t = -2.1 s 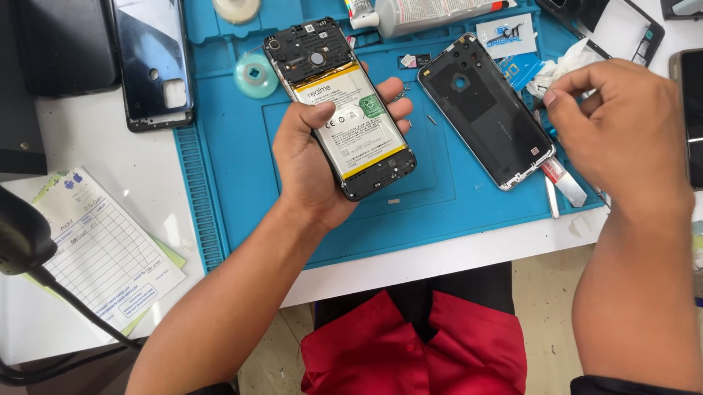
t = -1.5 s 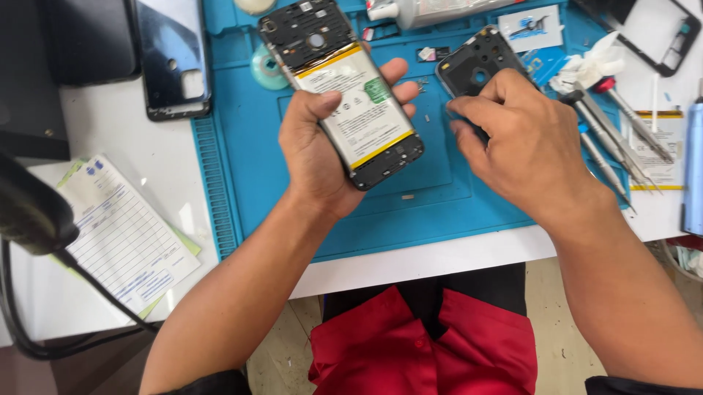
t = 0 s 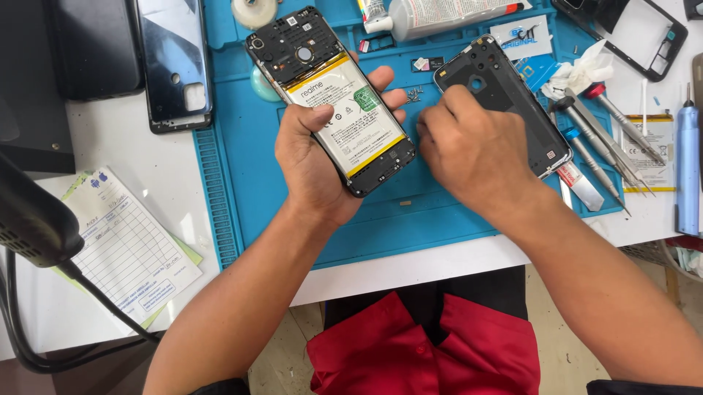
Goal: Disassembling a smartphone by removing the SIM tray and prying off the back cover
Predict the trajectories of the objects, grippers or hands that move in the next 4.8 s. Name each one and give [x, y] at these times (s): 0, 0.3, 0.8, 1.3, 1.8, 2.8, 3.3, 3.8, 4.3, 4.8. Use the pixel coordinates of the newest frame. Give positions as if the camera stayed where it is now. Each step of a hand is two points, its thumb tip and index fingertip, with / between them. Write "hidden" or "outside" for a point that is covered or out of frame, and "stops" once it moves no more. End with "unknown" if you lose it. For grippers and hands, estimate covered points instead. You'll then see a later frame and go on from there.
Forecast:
opened smartphone with exposed battery: [331, 102] [333, 102] [341, 102] [343, 102] [395, 115] [476, 164] [476, 159] [421, 129] [439, 166] [423, 184]
black phone back cover: [504, 105] [504, 105] [504, 105] [524, 102] [555, 67] stops
left hand: [327, 113]/[358, 65] [333, 115]/[361, 58] [353, 126]/[373, 69] [351, 123]/[379, 69] [384, 154]/[422, 102] [470, 213]/[458, 116] [474, 204]/[467, 112] [407, 161]/[457, 123] [371, 107]/[374, 48] [429, 227]/[438, 148]
right hand: [424, 119]/[435, 126] [480, 99]/[475, 95] [520, 104]/[549, 65] [515, 149]/[561, 74] [562, 110]/[581, 34] [504, 185]/[508, 179] [488, 189]/[492, 179] [432, 221]/[463, 145] [464, 243]/[470, 137] [482, 221]/[450, 146]

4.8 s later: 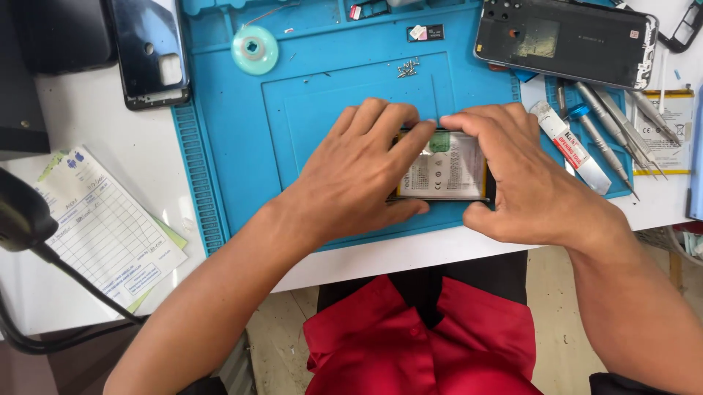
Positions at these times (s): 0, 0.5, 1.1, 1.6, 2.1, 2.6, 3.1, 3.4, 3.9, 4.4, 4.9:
left hand: [421, 211]/[431, 126] [424, 208]/[423, 151] [412, 217]/[398, 124] [404, 220]/[386, 127] [392, 222]/[387, 124] [391, 220]/[388, 125] [392, 220]/[388, 124] [391, 220]/[388, 125] [390, 219]/[388, 125] stops
right hand: [477, 205]/[444, 123] [479, 207]/[458, 153] [459, 210]/[437, 180] [417, 215]/[410, 170] [453, 205]/[447, 177] [429, 178]/[445, 121] [442, 139]/[449, 120] [429, 160]/[448, 121] [440, 161]/[452, 118] [402, 150]/[425, 84] [441, 153]/[465, 97]

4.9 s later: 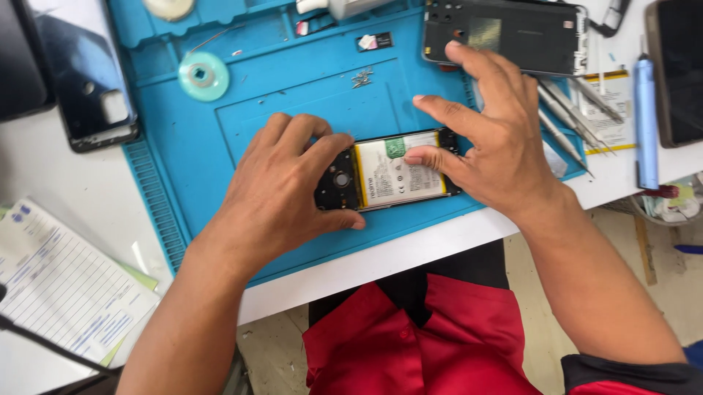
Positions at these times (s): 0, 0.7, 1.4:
left hand: [358, 229]/[348, 138] [386, 217]/[401, 164] [390, 213]/[395, 167]
right hand: [403, 158]/[419, 101] [580, 159]/[605, 135] [573, 123]/[570, 112]

